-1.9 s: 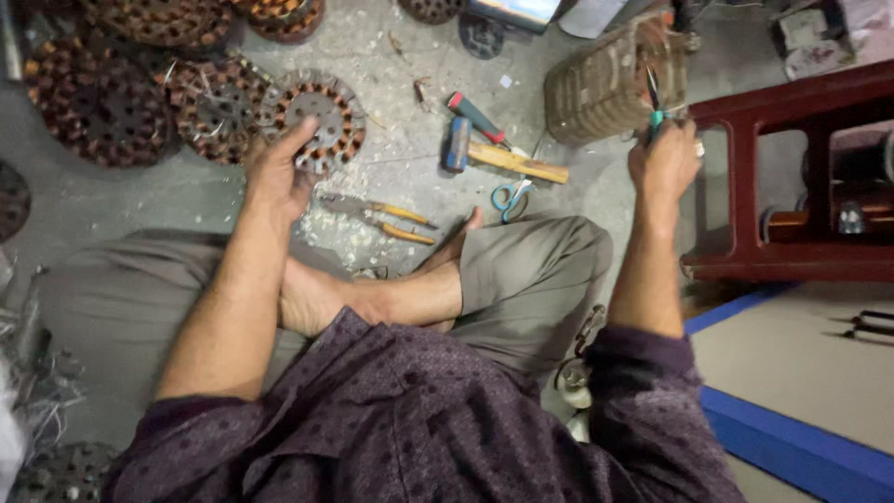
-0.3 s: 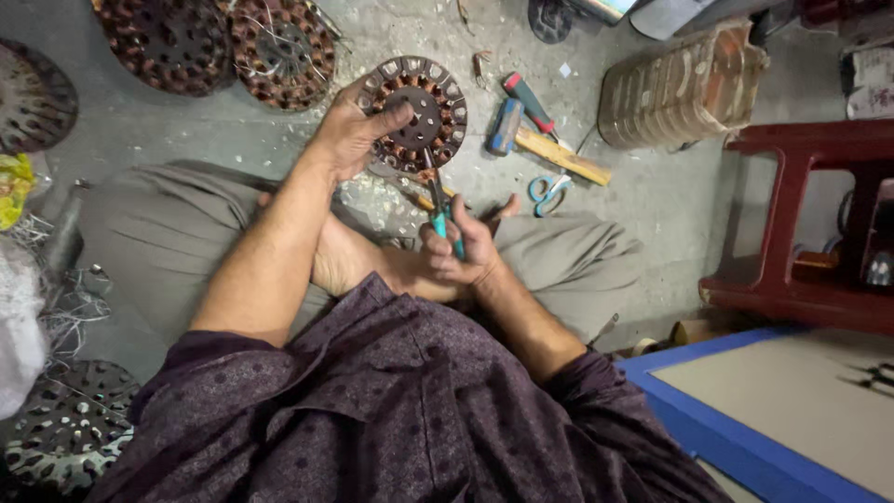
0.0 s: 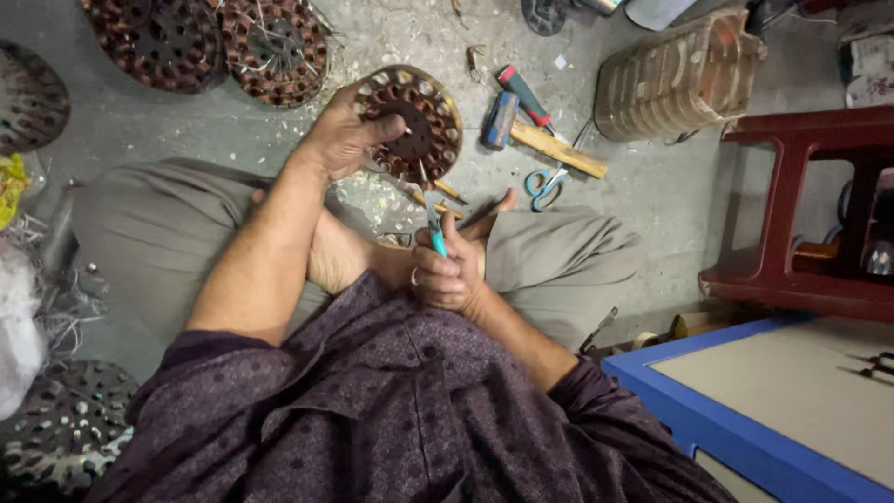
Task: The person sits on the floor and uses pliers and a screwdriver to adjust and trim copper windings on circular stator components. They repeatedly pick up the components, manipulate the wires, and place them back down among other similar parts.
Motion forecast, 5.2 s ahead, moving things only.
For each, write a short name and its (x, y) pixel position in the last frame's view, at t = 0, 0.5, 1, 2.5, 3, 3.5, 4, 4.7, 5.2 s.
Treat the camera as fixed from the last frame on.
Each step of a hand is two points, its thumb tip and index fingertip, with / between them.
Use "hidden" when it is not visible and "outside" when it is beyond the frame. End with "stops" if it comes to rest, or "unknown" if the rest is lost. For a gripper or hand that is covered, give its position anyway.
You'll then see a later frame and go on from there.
round stator with copper windings: (408, 123) (377, 90) (367, 68) (405, 100) (374, 86) (378, 83) (383, 76) (385, 78) (391, 84)
teal-handled needle-nose pliers: (434, 226) (534, 196) (729, 118) (428, 186) (750, 115) (562, 153) (511, 157) stops
yellow-handled pliers: (416, 190) (416, 190) (416, 190) (416, 190) (416, 190) (416, 190) (411, 169) (430, 144) (432, 136)
left hand: (400, 125)/(404, 90) (382, 89)/(357, 61) (368, 79)/(336, 43) (411, 122)/(390, 78) (369, 70)/(322, 55) (350, 52)/(343, 42) (379, 79)/(371, 66) (388, 95)/(381, 64) (391, 101)/(394, 67)
right hand: (452, 212)/(452, 252) (517, 208)/(525, 189) (710, 136)/(726, 132) (427, 203)/(447, 194) (718, 133)/(746, 122) (550, 157)/(566, 153) (425, 193)/(431, 175) (424, 166)/(432, 177) (428, 164)/(427, 153)

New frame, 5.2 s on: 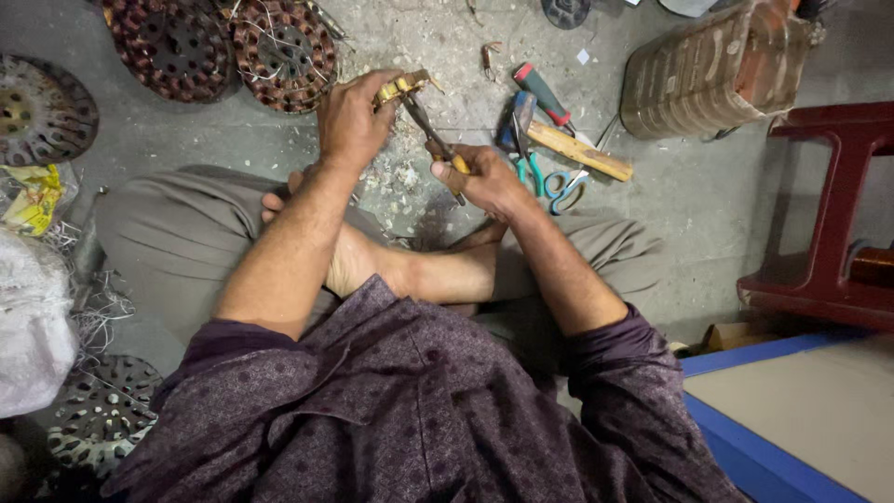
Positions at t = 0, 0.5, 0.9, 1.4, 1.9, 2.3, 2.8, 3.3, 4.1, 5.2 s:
right hand: (433, 170)/(434, 158) (435, 169)/(440, 155) (435, 166)/(435, 151) (429, 157)/(445, 137) (410, 150)/(436, 151) (429, 149)/(446, 160) (430, 169)/(430, 153) (428, 155)/(447, 146) (438, 158)/(443, 169) (445, 172)/(437, 152)

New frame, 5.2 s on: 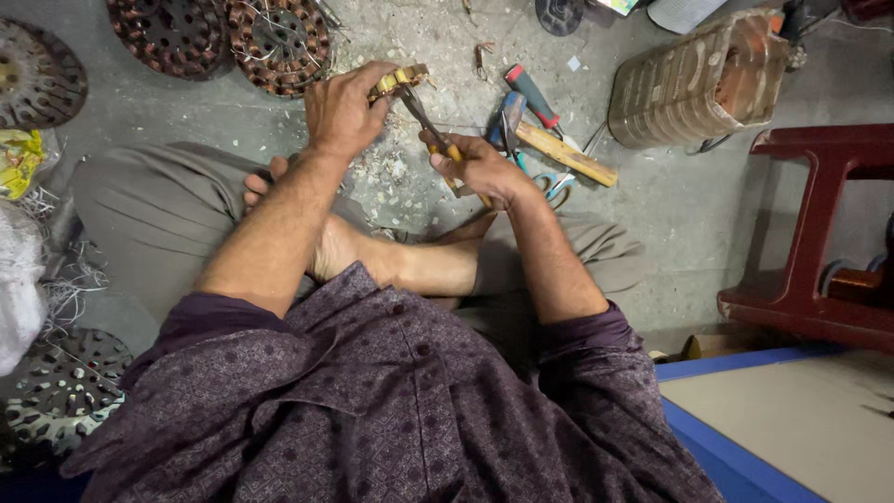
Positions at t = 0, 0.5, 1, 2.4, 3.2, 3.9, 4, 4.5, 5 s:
left hand: (385, 104)/(391, 68) (393, 93)/(396, 67) (395, 86)/(389, 53) (389, 91)/(398, 58) (389, 96)/(384, 62) (388, 106)/(396, 72) (389, 104)/(397, 70) (385, 96)/(397, 69) (398, 91)/(398, 59)
right hand: (431, 161)/(424, 142) (414, 154)/(436, 147) (422, 132)/(447, 135) (416, 146)/(435, 157) (425, 149)/(425, 153) (430, 151)/(433, 155) (431, 152)/(435, 151) (410, 141)/(433, 146) (423, 140)/(441, 157)

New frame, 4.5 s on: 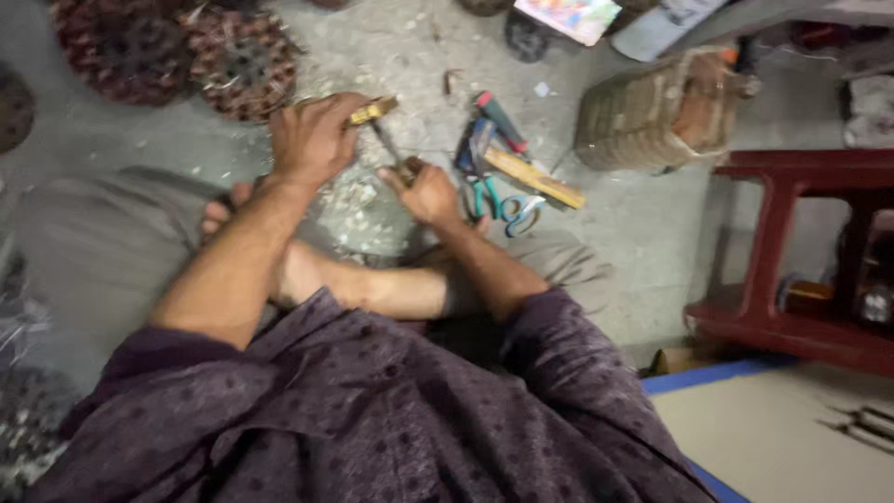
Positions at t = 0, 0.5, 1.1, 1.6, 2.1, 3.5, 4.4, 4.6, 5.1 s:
right hand: (378, 170)/(403, 173) (391, 170)/(410, 184) (398, 189)/(395, 178) (399, 186)/(401, 177) (392, 174)/(412, 181) (398, 190)/(399, 182) (400, 179)/(415, 176) (391, 177)/(411, 179) (390, 172)/(414, 180)

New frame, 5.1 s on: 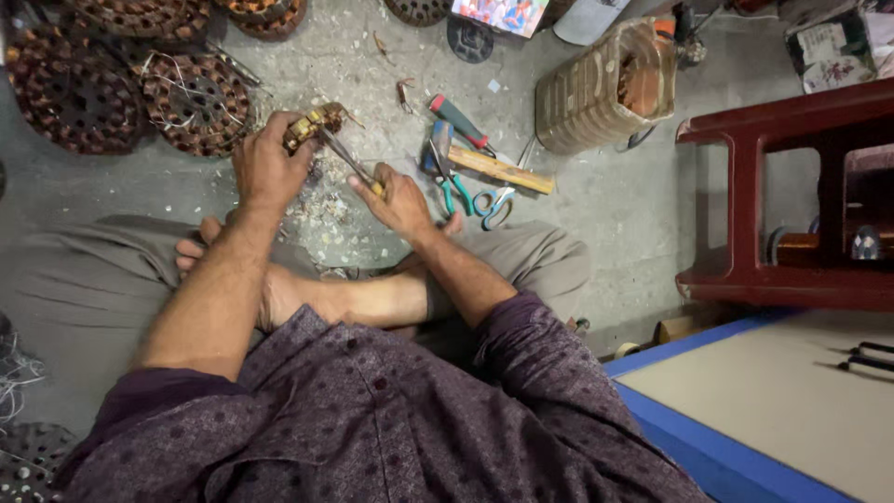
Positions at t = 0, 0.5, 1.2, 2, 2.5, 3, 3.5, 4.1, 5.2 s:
right hand: (351, 183)/(378, 187) (355, 197)/(355, 184) (357, 186)/(374, 172) (348, 182)/(378, 173) (356, 194)/(370, 209) (357, 197)/(351, 182) (358, 196)/(366, 197) (353, 191)/(352, 185) (338, 186)/(366, 183)

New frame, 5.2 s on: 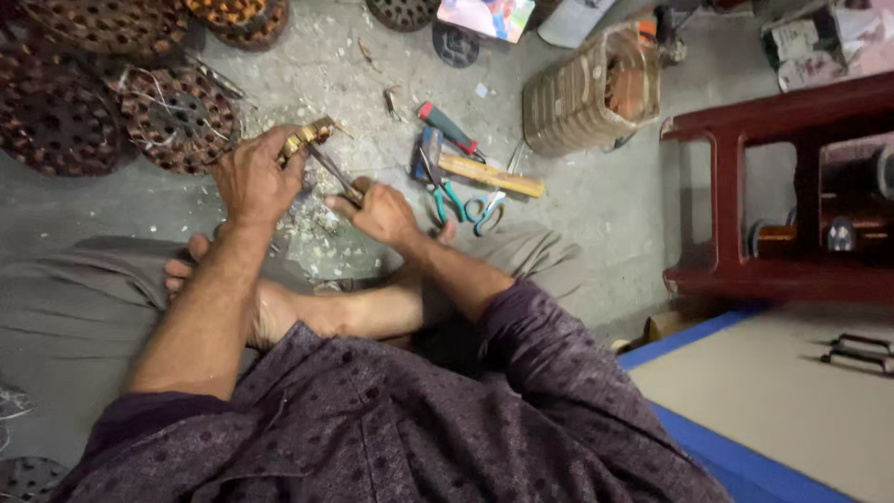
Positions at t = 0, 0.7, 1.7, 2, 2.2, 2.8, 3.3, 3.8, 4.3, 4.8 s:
right hand: (329, 200)/(357, 194) (342, 201)/(365, 209) (345, 208)/(344, 190) (337, 200)/(368, 165) (332, 211)/(359, 200) (342, 186)/(370, 190) (349, 212)/(339, 198) (357, 204)/(354, 195) (334, 203)/(361, 199) (338, 199)/(368, 190)

